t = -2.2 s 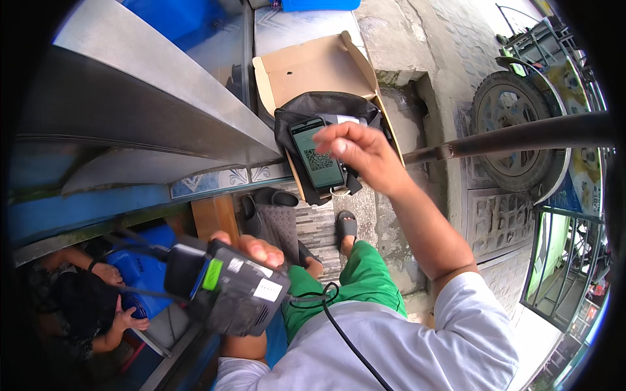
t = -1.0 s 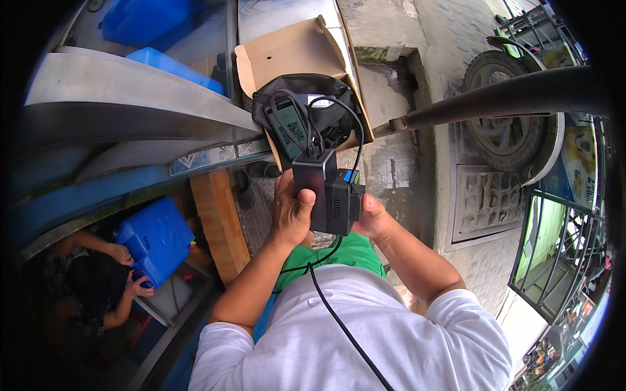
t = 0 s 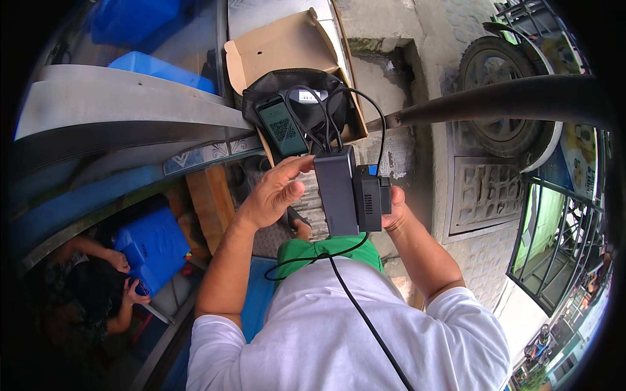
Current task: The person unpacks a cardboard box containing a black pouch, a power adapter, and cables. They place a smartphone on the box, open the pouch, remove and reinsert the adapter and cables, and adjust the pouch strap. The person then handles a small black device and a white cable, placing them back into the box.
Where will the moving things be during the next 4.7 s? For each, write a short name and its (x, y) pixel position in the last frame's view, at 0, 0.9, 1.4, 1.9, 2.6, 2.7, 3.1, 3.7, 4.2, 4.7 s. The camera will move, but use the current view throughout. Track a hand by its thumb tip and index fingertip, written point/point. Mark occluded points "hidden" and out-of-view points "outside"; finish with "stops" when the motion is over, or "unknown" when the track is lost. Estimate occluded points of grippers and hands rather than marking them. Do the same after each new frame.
black device with attached battery pack and cables: (350, 194) (363, 175) (361, 178) (361, 184) (370, 177) (370, 176) (373, 175) (374, 172) (376, 175) (382, 176)
smartphone: (282, 127) (283, 123) (294, 69) (293, 31) (313, 28) stops
gray power bank with white label: (308, 96) (308, 96) (308, 96) (308, 96) (318, 91) (318, 90) (317, 86) (282, 39) outside (265, 3)
left hand: (300, 184)/(312, 157) (278, 98)/(275, 99) (264, 51)/(263, 55) (269, 37)/(270, 38) (307, 70)/(300, 60) (310, 95)/(305, 77) (307, 108)/(304, 82) (279, 78)/(269, 60) (210, 43)/(222, 13) (275, 82)/(273, 54)
right hand: (396, 190)/(332, 179) (401, 174)/(359, 162) (395, 183)/(360, 162) (392, 193)/(362, 168) (400, 186)/(369, 159) (403, 188)/(371, 159) (403, 185)/(376, 159) (403, 183)/(374, 156) (404, 187)/(377, 158) (413, 190)/(382, 160)

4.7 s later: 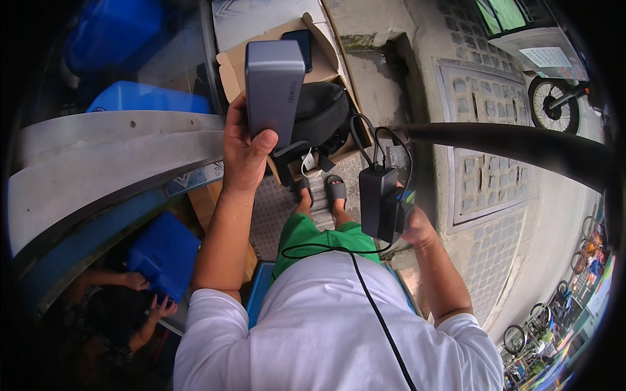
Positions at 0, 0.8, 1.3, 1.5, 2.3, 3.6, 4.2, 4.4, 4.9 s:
black device with attached battery pack and cables: (383, 204) (376, 191) (371, 173) (369, 169) (337, 198) (336, 191) (350, 174) (355, 182) (380, 196)
gray power bank with white label: (273, 93) (337, 146) (374, 145) stops
black mesh pouch with strap: (318, 115) (318, 115) (304, 112) (302, 104) (309, 144) (363, 141) (394, 132) (353, 135) (383, 120)
left hand: (271, 136)/(259, 90) (329, 164)/(325, 137) (289, 105)/(281, 88) (294, 103)/(284, 94) (296, 141)/(282, 126) (308, 118)/(301, 114) (330, 108)/(317, 92) (321, 120)/(308, 100) (312, 93)/(311, 89)
right hand: (417, 221)/(381, 183) (404, 202)/(375, 171) (398, 179)/(370, 153) (398, 178)/(369, 150) (364, 188)/(332, 185) (349, 177)/(331, 181) (367, 162)/(345, 165) (372, 172)/(348, 173) (399, 194)/(375, 189)

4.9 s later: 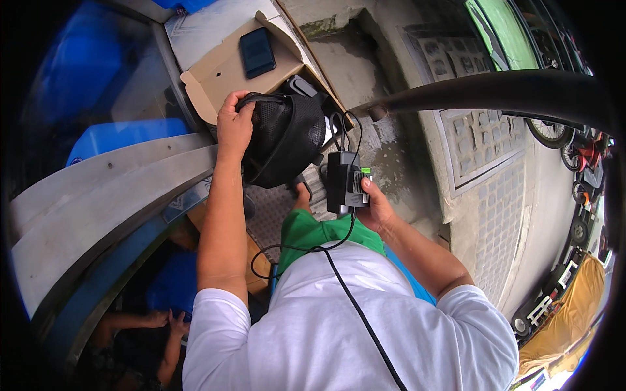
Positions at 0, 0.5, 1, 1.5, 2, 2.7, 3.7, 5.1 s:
black device with attached battery pack and cables: (347, 183) (350, 180) (351, 181) (349, 182) (351, 177) (361, 179) (290, 152) (299, 133)
black mesh pouch with strap: (282, 137) (279, 126) (272, 168) (293, 164) (280, 178) (293, 124) (276, 119) (277, 135)
left hand: (252, 99)/(251, 95) (229, 75)/(242, 72) (304, 133)/(291, 131) (309, 101)/(311, 106) (252, 121)/(270, 120) (281, 89)/(267, 69) (268, 163)/(260, 141) (257, 145)/(272, 128)
right hand: (365, 179)/(342, 176) (365, 174)/(347, 174) (366, 177)/(348, 175) (363, 173)/(343, 175) (365, 173)/(347, 173) (378, 182)/(363, 165) (294, 130)/(282, 140) (279, 144)/(292, 116)

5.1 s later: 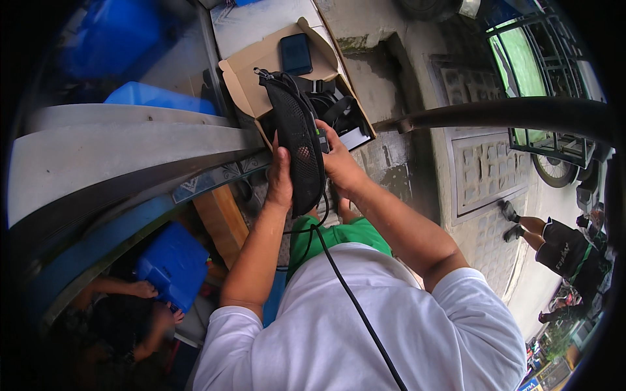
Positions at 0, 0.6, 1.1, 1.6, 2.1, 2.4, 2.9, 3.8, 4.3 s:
black device with attached battery pack and cables: (320, 143) (311, 159) (310, 161) (339, 116) (369, 100) (379, 96) (360, 143) hidden hidden
black mesh pouch with strap: (297, 142) (302, 144) (307, 140) (321, 110) (325, 69) (353, 72) (351, 134) (300, 118) (303, 117)
left hand: (277, 149)/(291, 133) (268, 166)/(295, 148) (271, 163)/(297, 144) (308, 135)/(313, 95) (326, 90)/(286, 42) (352, 110)/(316, 47) (333, 154)/(334, 107) (294, 118)/(290, 99) (273, 60)/(281, 66)
right hand: (301, 151)/(313, 125) (329, 148)/(336, 133) (336, 109)/(344, 111) (359, 117)/(360, 100) (387, 139)/(390, 113) (409, 173)/(418, 155) (311, 50)/(302, 47) (272, 59)/(274, 55) (274, 56)/(274, 53)

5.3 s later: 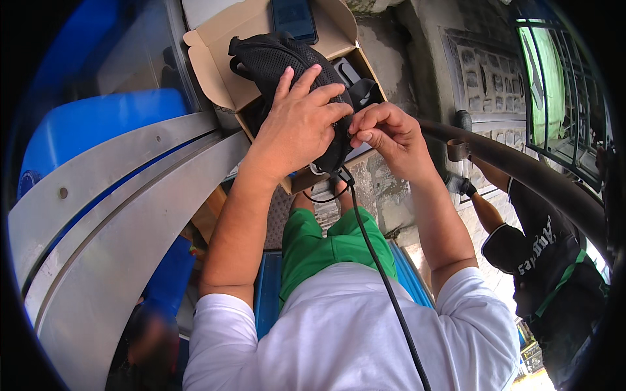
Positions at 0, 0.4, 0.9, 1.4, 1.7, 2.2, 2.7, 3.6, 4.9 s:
black mesh pouch with strap: (293, 93) (318, 124) (457, 224) (475, 333) (445, 388) outside (452, 316) (435, 358) hidden
left hand: (318, 112)/(339, 97) (328, 103)/(334, 94) (494, 143)/(500, 115) (507, 333)/(527, 321) outside unknown
right hand: (362, 136)/(362, 132) (399, 170)/(405, 169) (465, 217)/(473, 217) (412, 370)/(412, 347) (421, 239)/(430, 216) (439, 330)/(480, 288) outside outside (351, 389)/(367, 380)

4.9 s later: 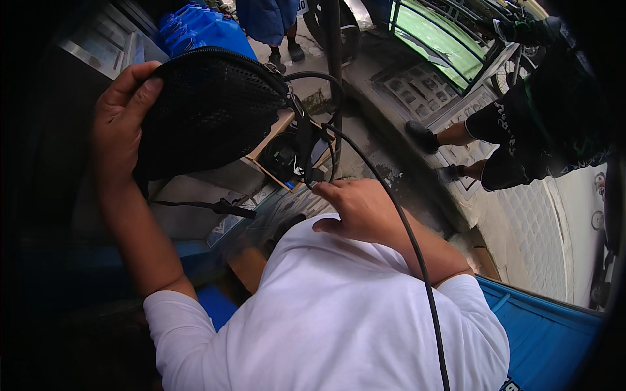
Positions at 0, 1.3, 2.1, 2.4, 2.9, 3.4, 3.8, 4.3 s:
black mesh pouch with strap: (210, 112) (366, 218) (409, 198) (433, 222) (420, 276) hidden hidden hidden
left hand: (156, 80)/(166, 69) (409, 286)/(413, 280) (398, 274)/(408, 272) (264, 224)/(267, 215) (291, 299)/(291, 295) (297, 296)/(297, 295) (311, 295)/(311, 297) (351, 290)/(354, 293)
right hand: (319, 236)/(311, 191) (313, 198)/(304, 185) (439, 160)/(420, 134) (475, 210)/(469, 201) (412, 302)/(408, 298) (422, 300)/(417, 287) (426, 226)/(423, 214) (366, 137)/(365, 122)

